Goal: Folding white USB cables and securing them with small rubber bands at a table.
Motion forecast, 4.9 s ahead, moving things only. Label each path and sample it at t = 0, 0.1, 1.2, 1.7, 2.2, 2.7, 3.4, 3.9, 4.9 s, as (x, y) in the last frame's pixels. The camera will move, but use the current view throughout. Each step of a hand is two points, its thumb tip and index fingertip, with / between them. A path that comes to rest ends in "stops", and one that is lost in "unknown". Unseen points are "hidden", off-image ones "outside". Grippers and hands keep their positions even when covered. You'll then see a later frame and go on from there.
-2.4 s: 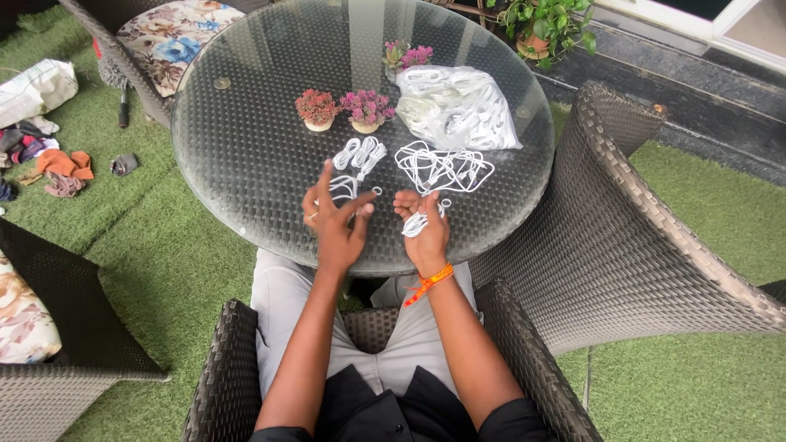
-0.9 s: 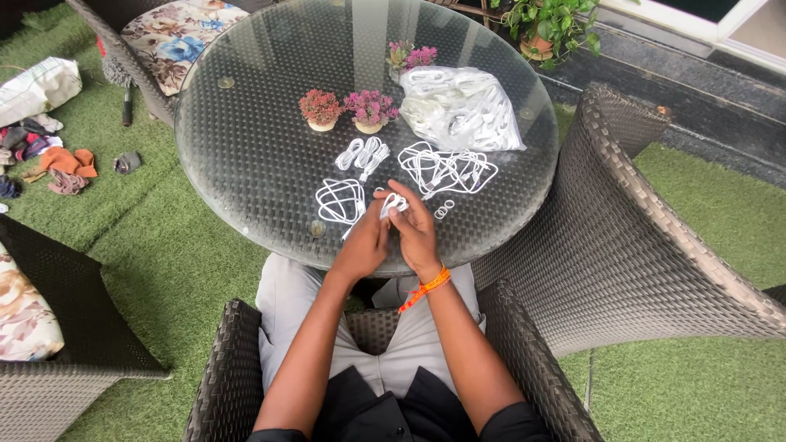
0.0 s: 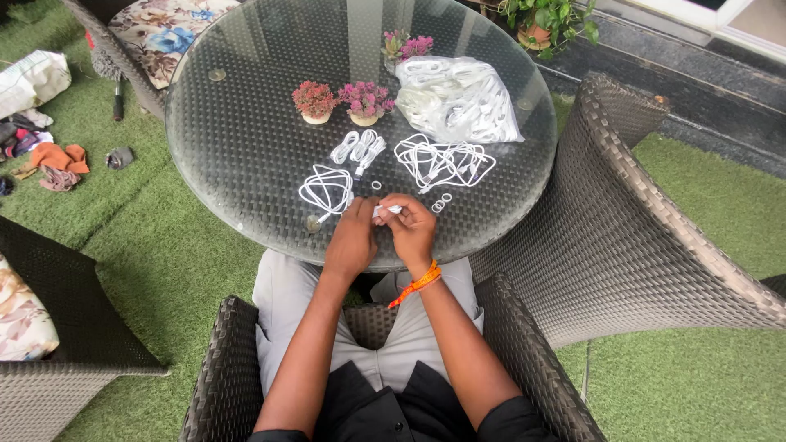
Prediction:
white USB cable: (386, 211) (386, 211) (373, 219) (352, 198) (354, 199) (356, 201) (365, 209) (356, 194) (357, 197)
small white rubber band: (376, 185) (376, 185) (376, 185) (372, 188) (365, 209) (366, 214) (389, 200) (371, 211) (365, 213)
left hand: (369, 224)/(378, 201) (368, 225)/(382, 199) (369, 225)/(372, 215) (348, 209)/(344, 200) (352, 209)/(347, 201) (356, 212)/(350, 204) (362, 215)/(360, 204) (349, 203)/(346, 194) (358, 207)/(351, 198)
right hand: (382, 211)/(385, 203) (384, 210)/(386, 204) (380, 213)/(382, 209) (375, 193)/(372, 183) (371, 210)/(366, 210) (368, 215)/(362, 214) (393, 203)/(394, 202) (376, 216)/(374, 210) (370, 212)/(371, 209)

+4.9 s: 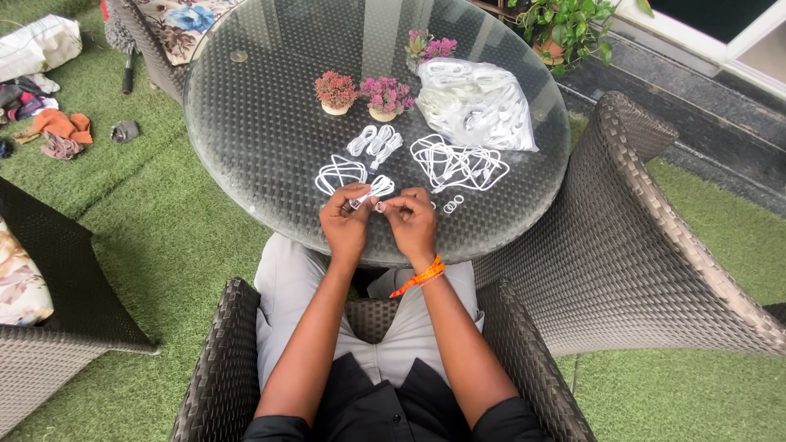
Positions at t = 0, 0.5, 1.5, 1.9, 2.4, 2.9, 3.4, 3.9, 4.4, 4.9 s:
white USB cable: (373, 190) (372, 191) (366, 202) (375, 195) (389, 205) (393, 209) (383, 199) (386, 199) (367, 182) (363, 200)
small white rubber band: (379, 206) (377, 214) (366, 236) (370, 232) (374, 235) (377, 238) (372, 236) (371, 234) (387, 228) (388, 208)
left hand: (373, 200)/(367, 191) (369, 199)/(364, 190) (359, 206)/(354, 198) (369, 197)/(366, 185) (382, 201)/(383, 191) (385, 209)/(387, 198) (376, 195)/(374, 187) (377, 197)/(377, 188) (357, 183)/(351, 174) (352, 201)/(350, 197)
right hand: (383, 206)/(385, 204) (383, 211)/(384, 208) (378, 232)/(378, 234) (387, 224)/(380, 221) (380, 234)/(372, 229) (377, 236)/(372, 223) (370, 237)/(358, 232) (373, 242)/(361, 229) (382, 236)/(372, 224) (386, 211)/(385, 192)

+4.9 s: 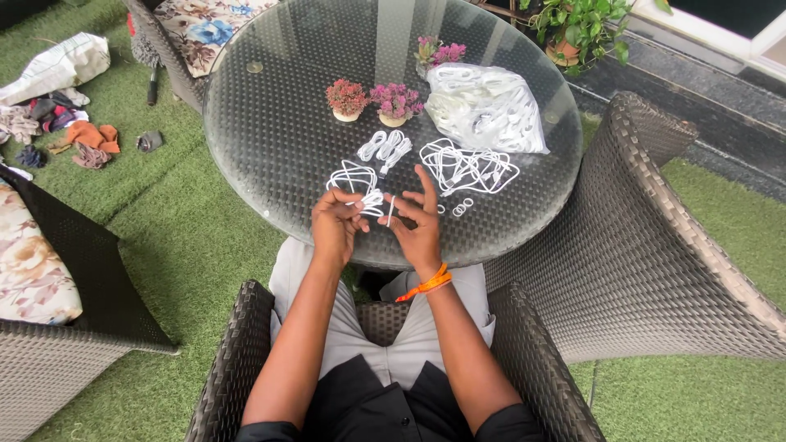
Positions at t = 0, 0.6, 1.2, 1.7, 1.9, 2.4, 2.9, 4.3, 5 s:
white USB cable: (367, 203) (377, 208) (374, 213) (371, 216) (369, 219) (376, 217) (379, 224) stops
small white rubber band: (391, 210) (393, 210) (394, 212) (389, 213) (385, 220) (386, 219) (387, 226) (380, 229) (378, 230)
left hand: (356, 203)/(354, 200) (370, 208)/(366, 209) (377, 214)/(368, 214) (373, 217)/(365, 218) (368, 222)/(362, 221) (371, 215)/(363, 215) (374, 221)/(368, 222) (373, 205)/(372, 212) (374, 217)/(360, 213)
right hand: (389, 212)/(388, 194) (385, 215)/(387, 194) (389, 216)/(387, 198) (380, 219)/(383, 201) (377, 224)/(376, 207) (375, 227)/(378, 211) (382, 227)/(381, 221) (378, 234)/(380, 224) (372, 234)/(375, 220)

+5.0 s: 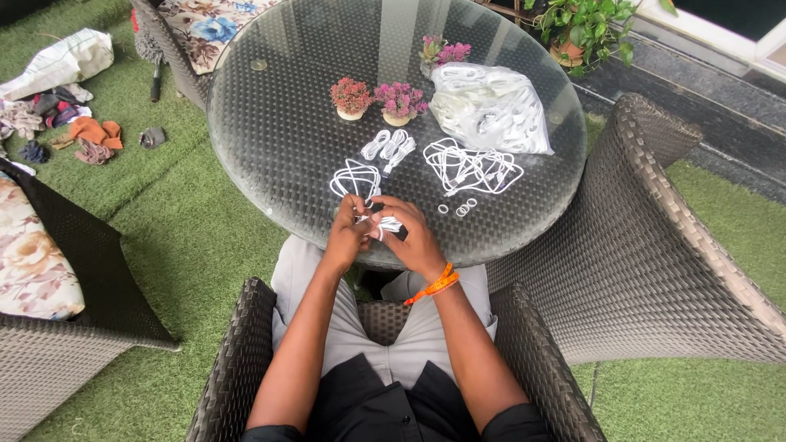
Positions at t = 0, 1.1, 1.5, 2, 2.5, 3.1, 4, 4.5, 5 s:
white USB cable: (383, 223) (383, 208) (383, 205) (376, 199) (390, 202) (384, 202) (396, 209) stops
small white rubber band: (381, 228) (384, 210) (380, 213) (378, 206) (389, 206) (385, 207) (394, 210) stops
left hand: (376, 216)/(363, 212) (382, 203)/(370, 196) (378, 206)/(376, 201) (370, 196)/(364, 192) (393, 203)/(394, 192) (383, 195)/(389, 198) (382, 195)/(387, 196) (395, 210)/(394, 201) (391, 209)/(391, 202)
right hand: (375, 233)/(377, 219) (387, 220)/(386, 198) (385, 219)/(384, 202) (384, 221)/(383, 211) (392, 215)/(393, 209) (390, 214)/(391, 208) (394, 219)/(394, 201) (396, 220)/(394, 202) (403, 212)/(398, 204)

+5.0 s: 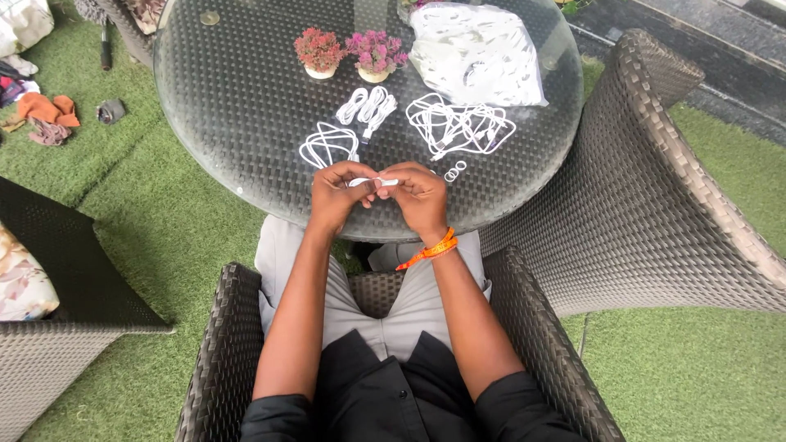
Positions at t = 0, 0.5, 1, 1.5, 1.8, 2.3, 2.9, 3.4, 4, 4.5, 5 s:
white USB cable: (373, 183) (379, 176) (377, 167) (311, 115) (314, 95) (318, 105) stops
white USB cable: (329, 145) (329, 145) (329, 145) (329, 145) (329, 145) (329, 145) (349, 170) (353, 181) (354, 181) (358, 177) (353, 181)
small white rubber band: (379, 178) (379, 176) (378, 167) (311, 116) (314, 111) (318, 105) stops
left hand: (374, 183)/(374, 175) (377, 186)/(379, 168) (373, 179)/(361, 150) (319, 122)/(297, 115) (310, 124)/(317, 109) (335, 132)/(327, 112) (339, 155)/(344, 148) (338, 157)/(352, 153) (343, 161)/(352, 152) (355, 175)/(351, 149) (350, 169)/(348, 145)
right hand: (388, 185)/(382, 177) (389, 182)/(389, 162) (394, 177)/(397, 159) (392, 171)/(393, 160) (389, 175)/(385, 168) (387, 177)/(383, 172) (380, 175)/(380, 156) (371, 194)/(365, 172) (369, 197)/(368, 181) (397, 171)/(400, 163) (373, 188)/(371, 173)

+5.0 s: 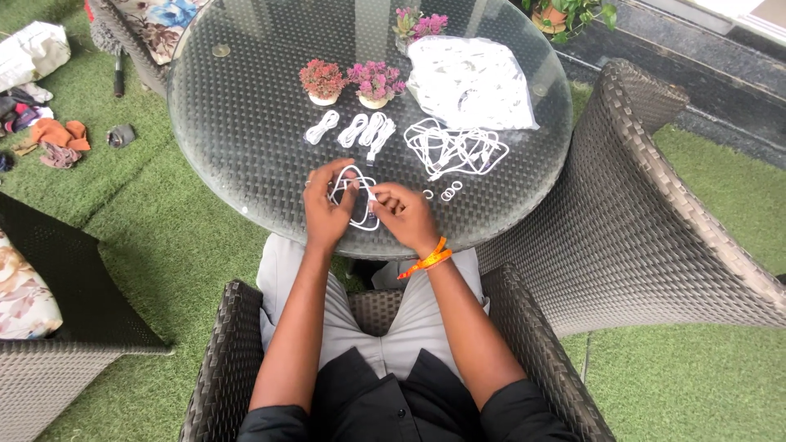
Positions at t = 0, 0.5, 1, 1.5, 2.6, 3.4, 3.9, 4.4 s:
white USB cable: (355, 196) (356, 201) (355, 199) (356, 200) (380, 203) (375, 216) (371, 228) (383, 209)
small white rubber band: (427, 194) (422, 195) (417, 196) (412, 198) hidden hidden hidden hidden
left hand: (352, 186)/(350, 164) (341, 171)/(342, 175) (342, 174)/(341, 169) (348, 175)/(348, 171) (370, 198)/(374, 188) (375, 205)/(372, 201) (383, 244)/(381, 222) (388, 238)/(384, 215)
right hand: (374, 205)/(372, 190) (417, 198)/(412, 183) (412, 199)/(403, 189) (400, 198)/(398, 189) (385, 188)/(381, 170) (405, 179)/(409, 174) (426, 179)/(423, 175) (431, 173)/(431, 167)

